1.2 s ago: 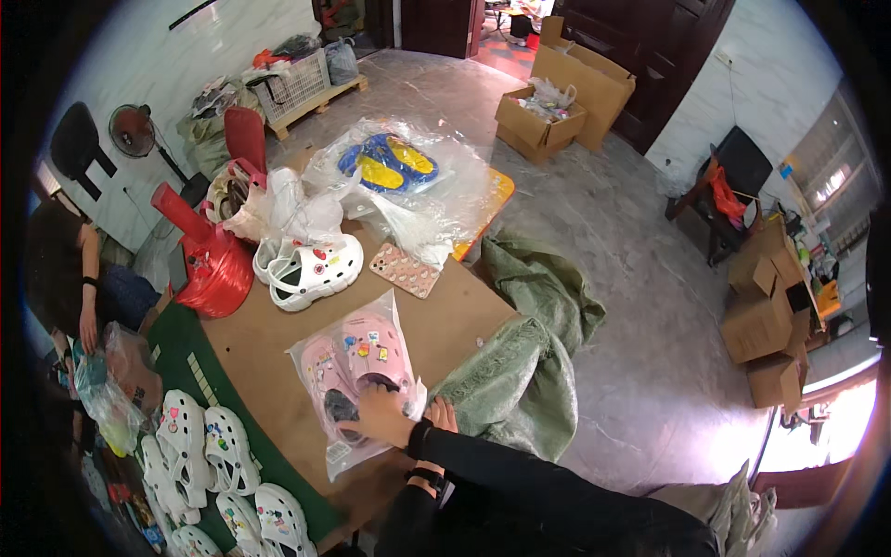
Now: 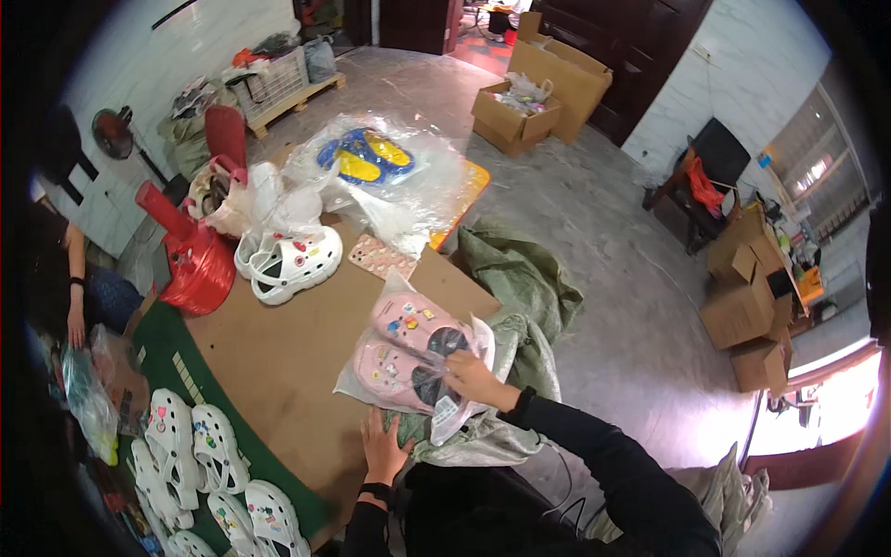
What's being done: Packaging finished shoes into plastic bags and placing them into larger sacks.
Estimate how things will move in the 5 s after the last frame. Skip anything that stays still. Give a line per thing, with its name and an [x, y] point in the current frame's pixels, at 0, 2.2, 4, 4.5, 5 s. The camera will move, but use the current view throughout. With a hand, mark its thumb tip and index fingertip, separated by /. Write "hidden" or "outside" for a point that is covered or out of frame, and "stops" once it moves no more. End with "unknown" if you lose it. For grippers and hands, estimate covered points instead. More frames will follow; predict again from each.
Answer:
left hand: [412, 440]/[399, 416] [478, 486]/[491, 467] [144, 509]/[144, 492] [134, 521]/[135, 515] unknown
right hand: [446, 375]/[454, 371] [517, 428]/[521, 417] outside/[227, 555] outside outside

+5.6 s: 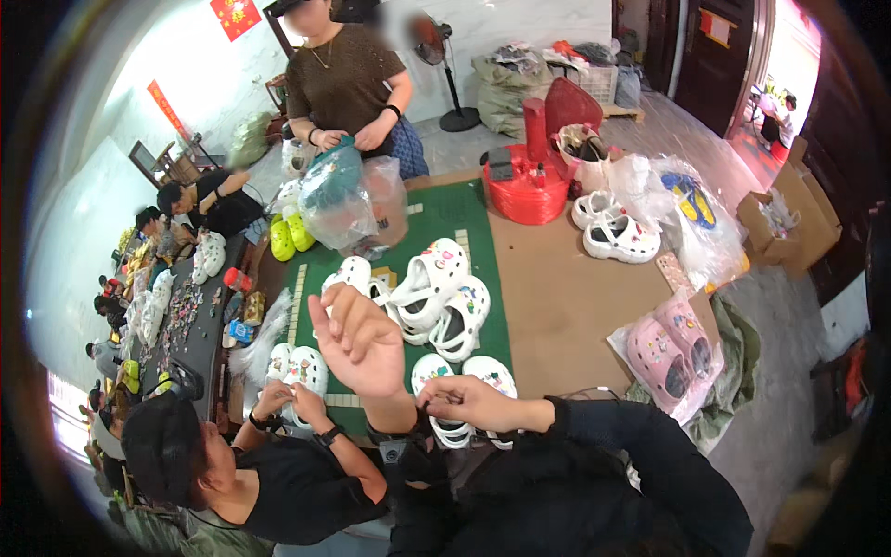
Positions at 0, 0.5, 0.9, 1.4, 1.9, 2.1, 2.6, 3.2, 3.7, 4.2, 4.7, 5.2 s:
clear plastic bag: hidden [452, 414] [452, 414] [452, 414] [452, 414] [452, 414] [452, 414] [448, 411] [459, 412] [498, 390] [554, 309] [585, 371]
left hand: [313, 300]/[324, 308] [452, 323]/[463, 329] [537, 342]/[547, 326] [544, 363]/[553, 358] [544, 360]/[544, 352] [545, 357]/[546, 350] [548, 390]/[556, 375] [455, 421]/[425, 402] [467, 418]/[439, 392] [467, 408]/[440, 384] [507, 370]/[476, 350] [553, 392]/[537, 368]
right hand: [429, 413]/[422, 407] [478, 270]/[472, 273] [450, 265]/[449, 262] [499, 248]/[480, 256] [530, 232]/[510, 241] [548, 219]/[534, 231] [465, 341]/[463, 348] [461, 436]/[458, 431] [471, 421]/[466, 409] [539, 344]/[536, 345] [615, 302]/[609, 302] [547, 363]/[540, 353]

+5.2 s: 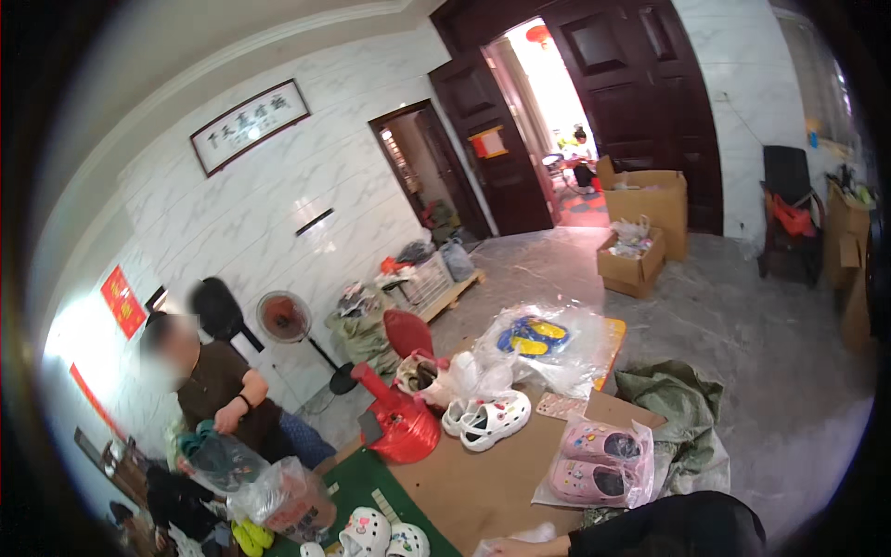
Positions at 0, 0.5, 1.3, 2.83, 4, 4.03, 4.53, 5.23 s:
clear plastic bag: [518, 540] [481, 531] [464, 527] [439, 503] outside outside outside outside
left hand: outside outside outside [408, 554]/[409, 551] outside outside outside outside
right hand: [485, 553]/[477, 548] [492, 550]/[480, 541] [503, 505]/[491, 501] [433, 522]/[429, 515] outside outside outside outside

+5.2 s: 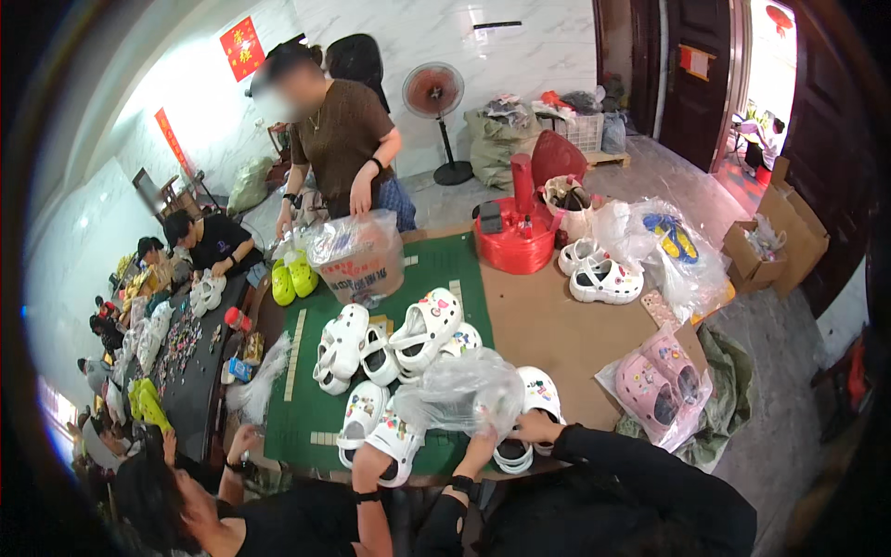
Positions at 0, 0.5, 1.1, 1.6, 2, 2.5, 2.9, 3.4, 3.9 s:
pair of white clogs with charms: [526, 415] [524, 410] [521, 425] [512, 404] [572, 378] [601, 314] [541, 424] [550, 430] [547, 395]
clear plastic bag: [462, 393] [455, 401] [511, 403] [523, 407] [486, 382] [462, 347] [510, 353] [525, 372] [530, 373]
left hand: [495, 427]/[496, 426] [475, 430]/[469, 422] [465, 443]/[447, 426] [493, 437]/[490, 426] [437, 413]/[436, 408] [434, 359]/[421, 350] [480, 374]/[483, 361] [488, 401]/[497, 398] [526, 437]/[538, 413]
right hand: [507, 435]/[511, 422] [515, 402]/[514, 389] [519, 418]/[517, 404] [534, 408]/[533, 394] [572, 371]/[567, 354] [632, 311]/[643, 270] [562, 423]/[554, 371] [560, 414]/[552, 384] [568, 385]/[567, 364]

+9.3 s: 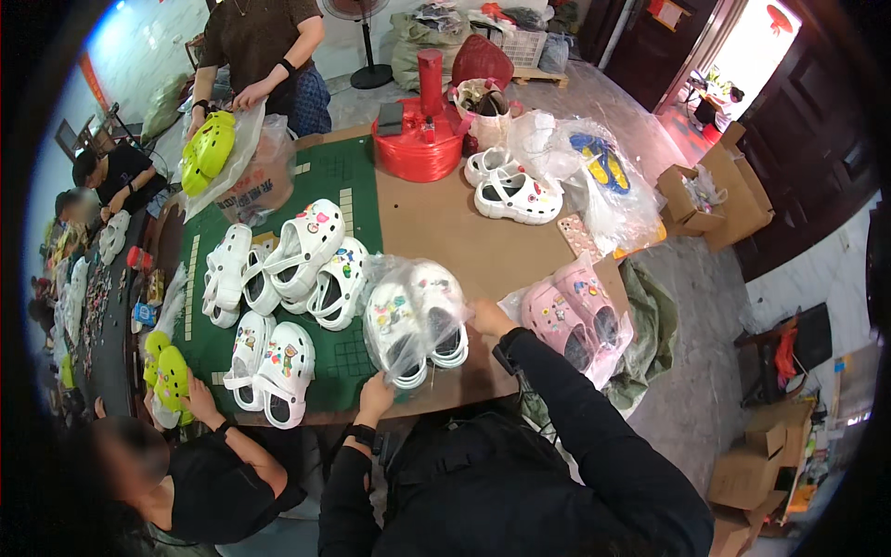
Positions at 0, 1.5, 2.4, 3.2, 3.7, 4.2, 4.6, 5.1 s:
pair of white clogs with charms: [416, 324] [421, 319] [421, 316] [422, 334] [423, 350] [429, 344] [424, 321] [437, 284]
clear plastic bag: [415, 319] [422, 311] [420, 308] [426, 326] [418, 341] [428, 336] [428, 301] [435, 246]
left hand: [392, 383]/[384, 369] [361, 348]/[367, 350] [345, 329]/[354, 331] [355, 361]/[355, 362] [372, 421]/[374, 424] [373, 375]/[377, 388] [311, 320]/[311, 334] [294, 253]/[301, 269]
right hand: [467, 319]/[466, 311] [492, 292]/[483, 304] [488, 275]/[479, 282] [491, 310]/[496, 320] [479, 380]/[482, 384] [487, 352]/[486, 352] [545, 248]/[532, 261] [563, 213]/[545, 223]

